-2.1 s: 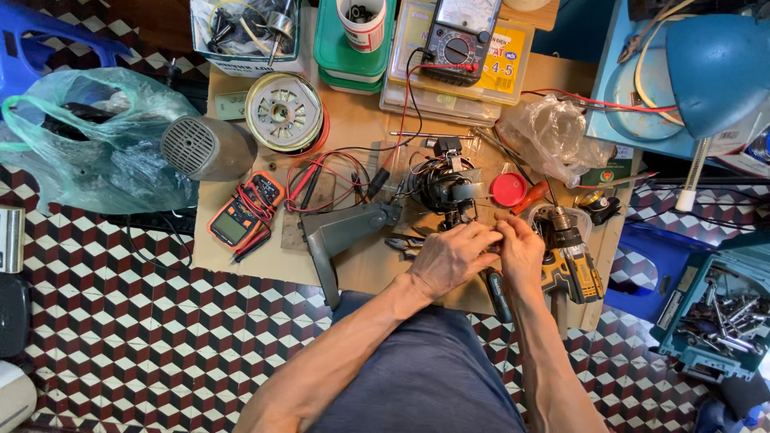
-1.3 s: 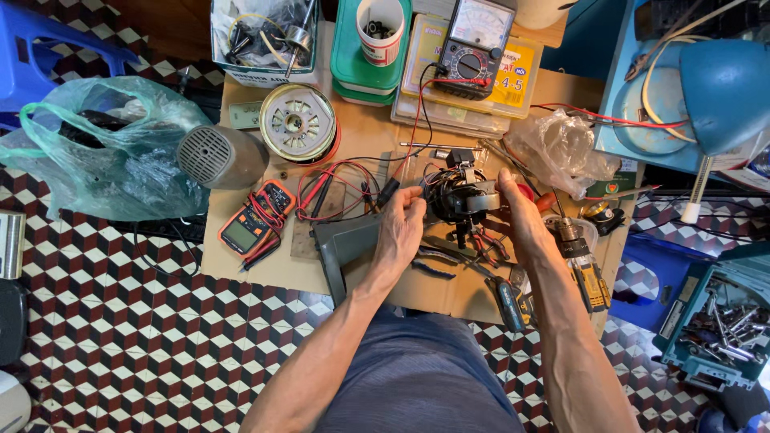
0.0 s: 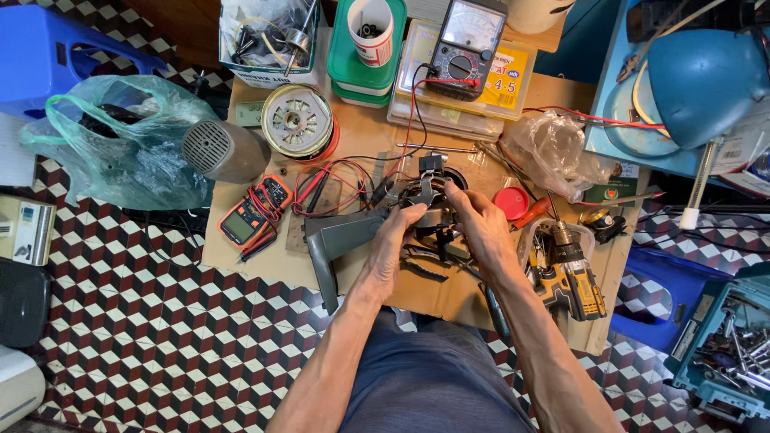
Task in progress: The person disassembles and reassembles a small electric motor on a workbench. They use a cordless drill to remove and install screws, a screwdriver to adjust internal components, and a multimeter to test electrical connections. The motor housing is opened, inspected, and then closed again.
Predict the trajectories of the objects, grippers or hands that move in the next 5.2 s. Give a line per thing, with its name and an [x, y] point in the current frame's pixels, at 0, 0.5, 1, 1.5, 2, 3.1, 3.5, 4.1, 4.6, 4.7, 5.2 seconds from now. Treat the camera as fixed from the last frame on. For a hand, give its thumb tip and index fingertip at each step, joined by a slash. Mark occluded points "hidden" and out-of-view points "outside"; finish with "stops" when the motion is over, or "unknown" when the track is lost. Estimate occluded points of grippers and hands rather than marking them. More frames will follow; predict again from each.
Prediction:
electric motor body with shaft: [432, 202] [407, 205] [425, 210] [454, 219] [482, 204] [430, 210] [421, 202] [475, 198] [501, 192] [505, 191] [519, 188]
round metal motor end cover: hidden [432, 206] [457, 223] [482, 235] [502, 218] [451, 213] [448, 204] [491, 201] [506, 203] stops
grey plastic fan neck bracket: [340, 237] [336, 250] [343, 251] [354, 251] [357, 250] [337, 262] [322, 259] [361, 240] [361, 227] stops
left hand: [416, 210]/[426, 207] [353, 207]/[387, 201] [374, 199]/[423, 201] [404, 203]/[420, 208] [437, 190]/[430, 196] [432, 250]/[417, 184] [419, 238]/[415, 171] [462, 231]/[469, 167] [471, 226]/[488, 169] [470, 225]/[485, 168] [474, 222]/[501, 165]
right hand: [456, 190]/[453, 199] [428, 237]/[444, 200] [475, 228]/[477, 210] [494, 229]/[488, 215] [515, 212]/[504, 206] [435, 217]/[461, 196] [440, 201]/[447, 183] [488, 200]/[495, 181] [505, 198]/[496, 194] [506, 198]/[495, 191] [500, 196]/[496, 191]

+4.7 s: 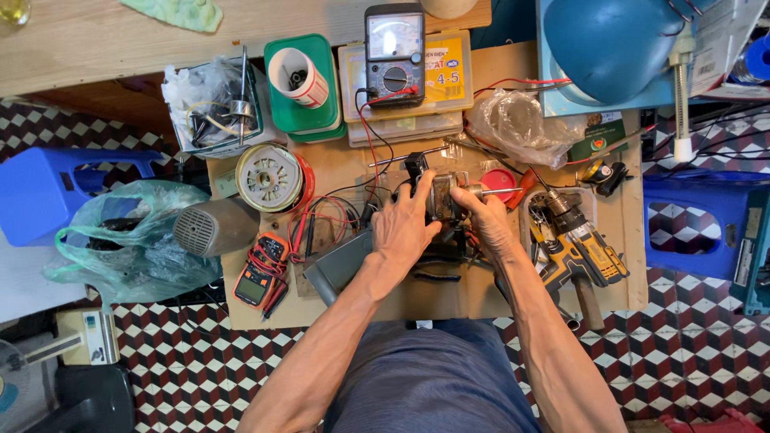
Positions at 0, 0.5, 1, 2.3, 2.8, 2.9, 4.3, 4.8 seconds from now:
red-handled screwdriver: [517, 197] [517, 197] [517, 197] [517, 197] [517, 197] [521, 196] [464, 247] [454, 257]
left hand: [436, 229]/[428, 172] [438, 225]/[440, 164] [437, 224]/[438, 166] [448, 227]/[442, 166] [447, 225]/[439, 167] [446, 226]/[439, 167] [453, 224]/[444, 166] [453, 225]/[443, 168]
right hand: [459, 193]/[451, 187] [453, 192]/[454, 186] [455, 191]/[459, 180] [498, 227]/[498, 221] [507, 233]/[503, 225] [509, 239]/[509, 234] [463, 283]/[469, 253] [442, 287]/[456, 258]

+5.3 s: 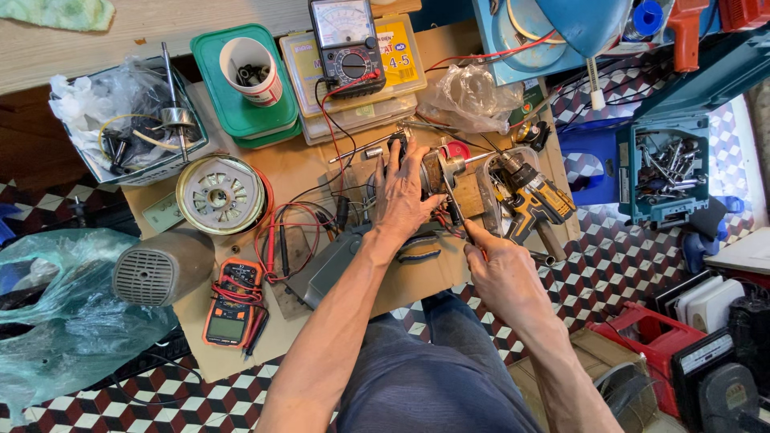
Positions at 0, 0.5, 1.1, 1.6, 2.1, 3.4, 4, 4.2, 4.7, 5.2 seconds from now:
electric motor body with shaft: [422, 173] [420, 176] [420, 174] [418, 176] [419, 176] [409, 182] stops
round metal motor end cover: [448, 168] [445, 171] [446, 168] [444, 170] [445, 170] [430, 177] [439, 176] [439, 177] [432, 179] [433, 177]
red-handled screwdriver: [461, 216] [461, 216] [444, 219] [468, 236] [491, 231] [439, 219] stops
left hand: [444, 201]/[425, 149] [443, 200]/[424, 149] [439, 200]/[422, 150] [439, 202]/[419, 150] [440, 203]/[422, 152] [426, 206]/[412, 153] stops
right hand: [469, 244]/[468, 220] [475, 243]/[471, 220] [436, 260]/[450, 227] [464, 237]/[456, 220] [479, 221]/[475, 206] [446, 173]/[431, 157] [455, 164]/[439, 160] [455, 164]/[439, 160] [448, 168]/[479, 153] [449, 165]/[474, 150]

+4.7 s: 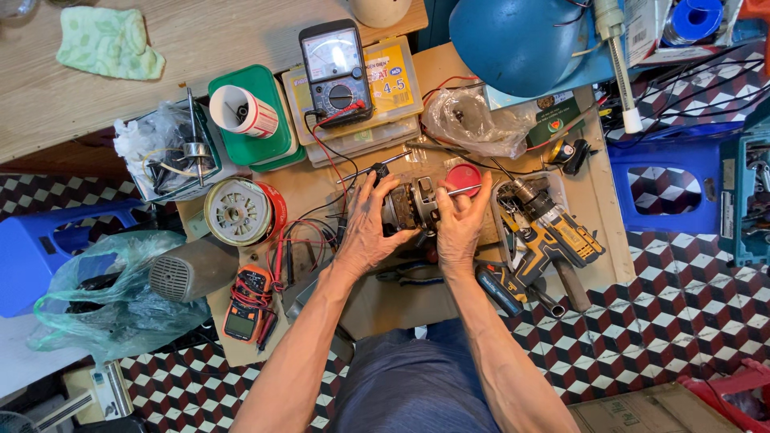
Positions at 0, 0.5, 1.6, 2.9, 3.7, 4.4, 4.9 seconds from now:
round metal motor end cover: [427, 202] [427, 201] [456, 188] [458, 187] [497, 185] [510, 208] [495, 218]
left hand: [413, 236]/[394, 180] [414, 236]/[396, 181] [415, 233]/[396, 179] [404, 236]/[383, 182] [403, 239]/[383, 186] [407, 235]/[382, 183] [415, 233]/[398, 203]
right hand: [441, 192]/[488, 172] [442, 189]/[480, 170] [475, 178]/[477, 184] [475, 174]/[474, 182] [516, 166]/[512, 179] [535, 200]/[518, 196] [524, 207]/[516, 206]

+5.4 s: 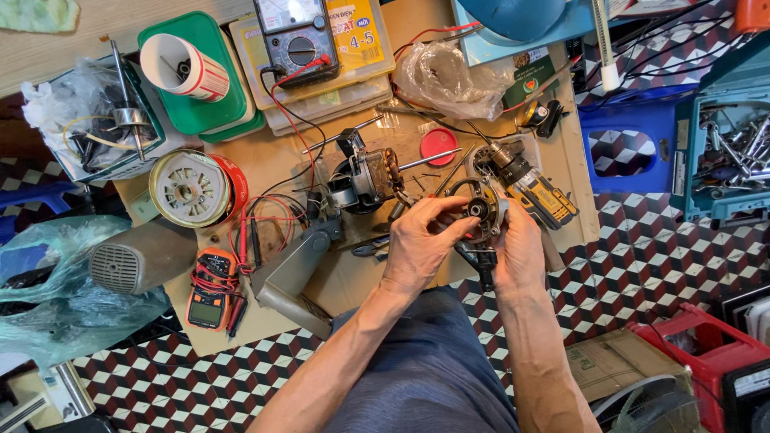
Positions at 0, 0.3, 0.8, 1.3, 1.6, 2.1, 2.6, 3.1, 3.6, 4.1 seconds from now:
round metal motor end cover: [475, 209] [475, 212] [474, 212] [485, 217] stops
small metal washer: hidden hidden [462, 208] [450, 209] [448, 209] [437, 210] [423, 203] stops
left hand: [471, 223]/[466, 203] [472, 222]/[466, 206] [455, 217]/[456, 210] [439, 213]/[435, 204] [435, 210]/[435, 195] [424, 202]/[435, 201] [412, 197]/[423, 207] [411, 194]/[430, 203] [423, 202]/[425, 202] [418, 203]/[424, 198]

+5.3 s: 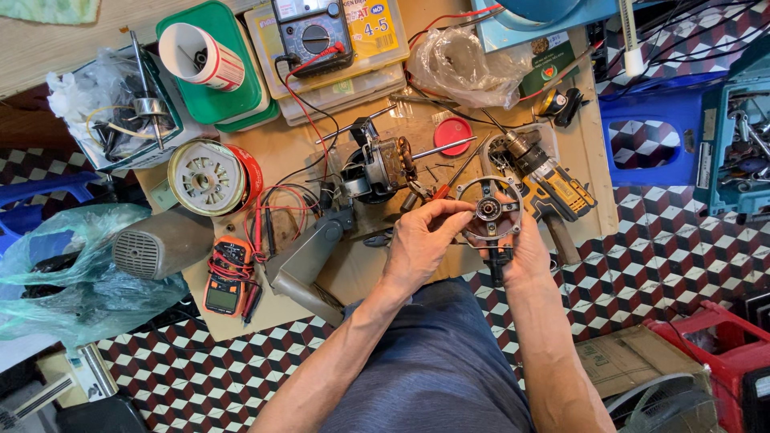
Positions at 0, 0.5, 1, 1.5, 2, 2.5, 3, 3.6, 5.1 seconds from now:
round metal motor end cover: [488, 210] [494, 213] [503, 200] [500, 203] [502, 203] [503, 202] [503, 202] [501, 201] [495, 212]
left hand: [465, 216]/[470, 210] [460, 149]/[461, 142] [495, 186]/[498, 178] [498, 198]/[502, 192] [482, 127]/[483, 120] [474, 138]/[481, 133] [478, 150]/[476, 142] [470, 150]/[483, 123] [490, 217]/[478, 163]
right hand: [506, 194]/[485, 201] [520, 205]/[506, 200] [526, 193]/[511, 185] [524, 194]/[509, 188] [527, 195]/[518, 190] [529, 196]/[518, 189] [527, 195]/[516, 187] [526, 193]/[515, 185] [522, 191]/[501, 186]

